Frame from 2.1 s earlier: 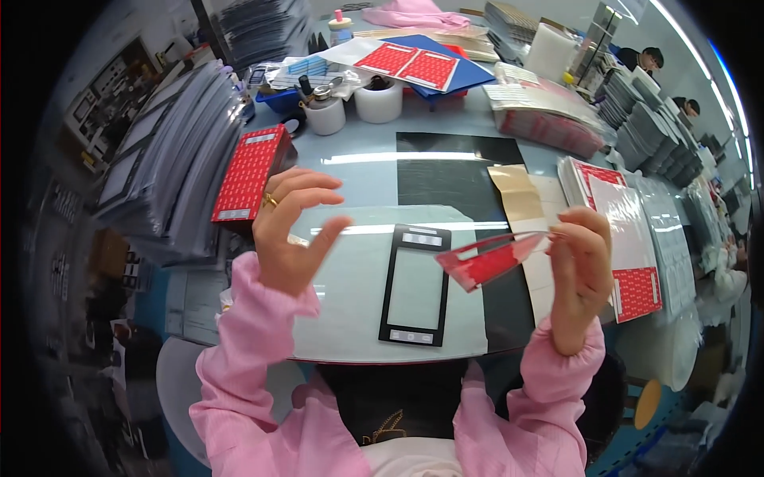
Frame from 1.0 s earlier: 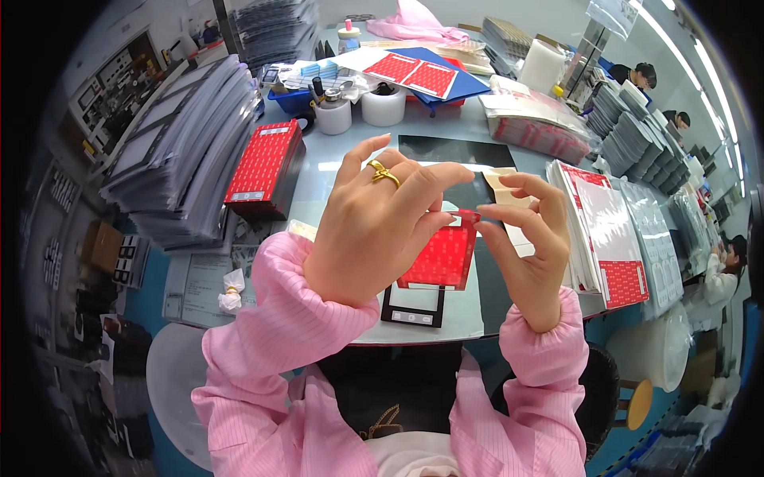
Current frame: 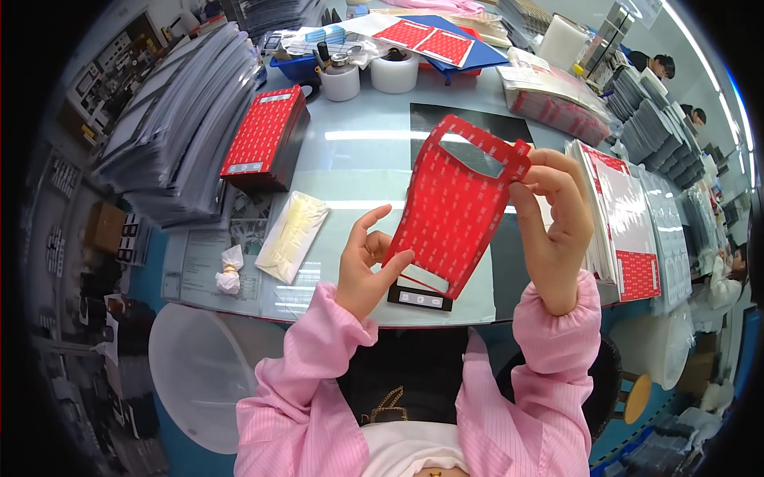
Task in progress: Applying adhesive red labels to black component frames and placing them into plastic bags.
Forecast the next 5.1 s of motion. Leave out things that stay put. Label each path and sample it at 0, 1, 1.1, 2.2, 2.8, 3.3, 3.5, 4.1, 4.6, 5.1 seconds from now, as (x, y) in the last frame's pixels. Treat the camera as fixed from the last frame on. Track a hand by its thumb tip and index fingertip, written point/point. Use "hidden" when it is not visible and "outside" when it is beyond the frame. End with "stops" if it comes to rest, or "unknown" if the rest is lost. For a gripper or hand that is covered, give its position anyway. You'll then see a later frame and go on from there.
red adhesive label sheet: (454, 210) (439, 217) (442, 219) (438, 251) (437, 254) (437, 255) (437, 256) (432, 253) stops
left hand: (410, 256)/(386, 209) (414, 263)/(397, 232) (411, 266)/(393, 234) (379, 319)/(378, 312) (384, 319)/(382, 312) (384, 320)/(383, 312) (384, 320)/(384, 312) (384, 322)/(393, 305) stops
right hand: (512, 187)/(522, 176) (469, 241)/(491, 182) (468, 244)/(492, 188) (467, 265)/(486, 215) (466, 268)/(483, 218) stops

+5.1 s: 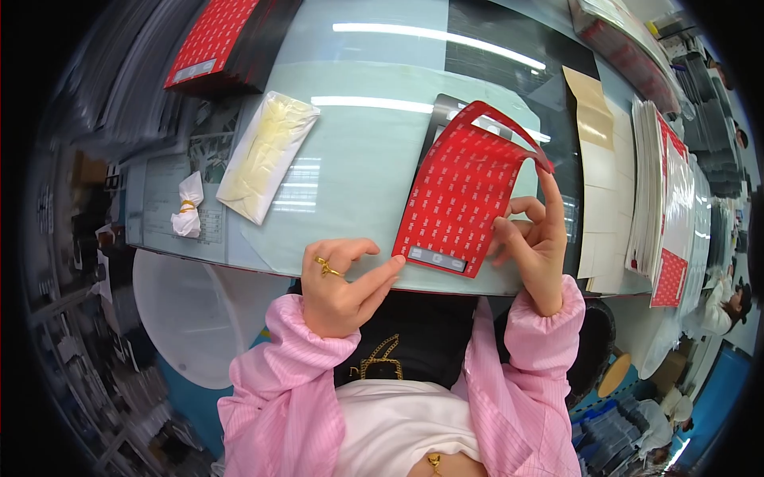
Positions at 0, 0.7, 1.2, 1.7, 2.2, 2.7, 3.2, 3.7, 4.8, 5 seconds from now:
left hand: (384, 276)/(398, 261) (431, 300)/(445, 276) (438, 301)/(451, 275) (438, 300)/(457, 276) (435, 295)/(459, 276) (432, 292)/(457, 276) (397, 286)/(397, 256) (401, 280)/(407, 249) (452, 295)/(469, 266) (451, 294)/(473, 270)
right hand: (502, 224)/(538, 163) (499, 224)/(536, 163) (500, 224)/(537, 165) (501, 227)/(542, 170) (507, 227)/(545, 175) stops

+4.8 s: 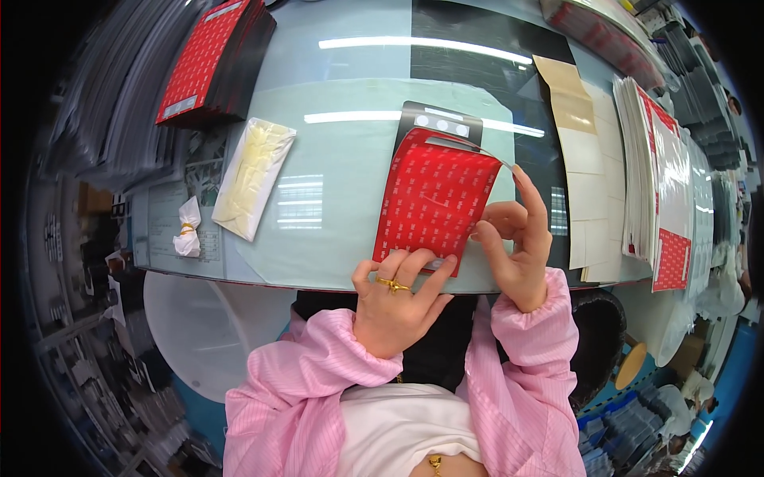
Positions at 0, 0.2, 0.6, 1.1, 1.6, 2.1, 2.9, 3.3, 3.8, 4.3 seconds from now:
red adhesive label sheet: (436, 200) (436, 201) (437, 200) (463, 235) (480, 234) (467, 237) (440, 181) (444, 183) (438, 182) (434, 184)
white and yellow wrapped smoothing pad: (253, 178) (253, 178) (253, 178) (253, 178) (253, 178) (253, 178) (253, 178) (253, 178) (244, 203) (387, 292)
left hand: (438, 295)/(451, 265) (438, 294)/(455, 269) (443, 296)/(455, 274) (452, 191)/(491, 166) (457, 232)/(487, 231) (435, 248)/(433, 238) (419, 300)/(429, 280) (305, 222)/(279, 176) (230, 239)/(238, 187) (366, 297)/(393, 281)
right hand: (481, 225)/(512, 168) (481, 225)/(510, 168) (497, 217)/(518, 167) (498, 243)/(508, 196) (509, 279)/(553, 195) (525, 214)/(542, 208) (494, 119)/(492, 111) (498, 119)/(496, 112) (493, 117)/(493, 111) (489, 120)/(490, 113)

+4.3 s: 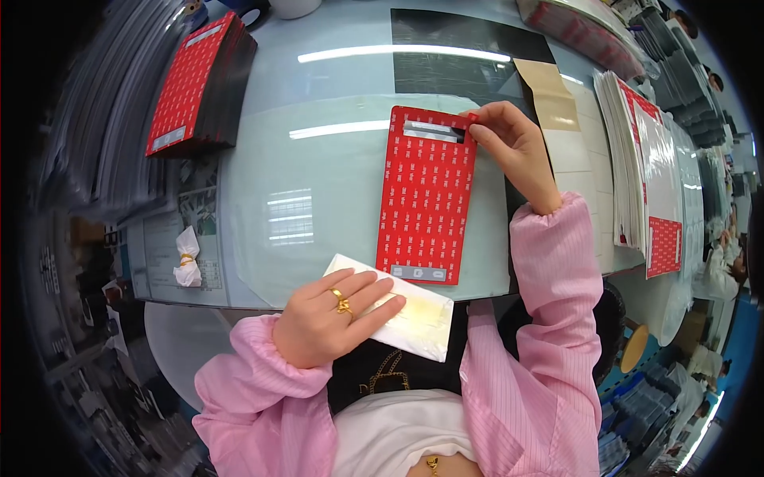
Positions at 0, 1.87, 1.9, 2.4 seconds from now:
white and yellow wrapped smoothing pad: (392, 308) hidden hidden (416, 205)
right hand: (475, 130)/(475, 123) (470, 152)/(467, 146) stops

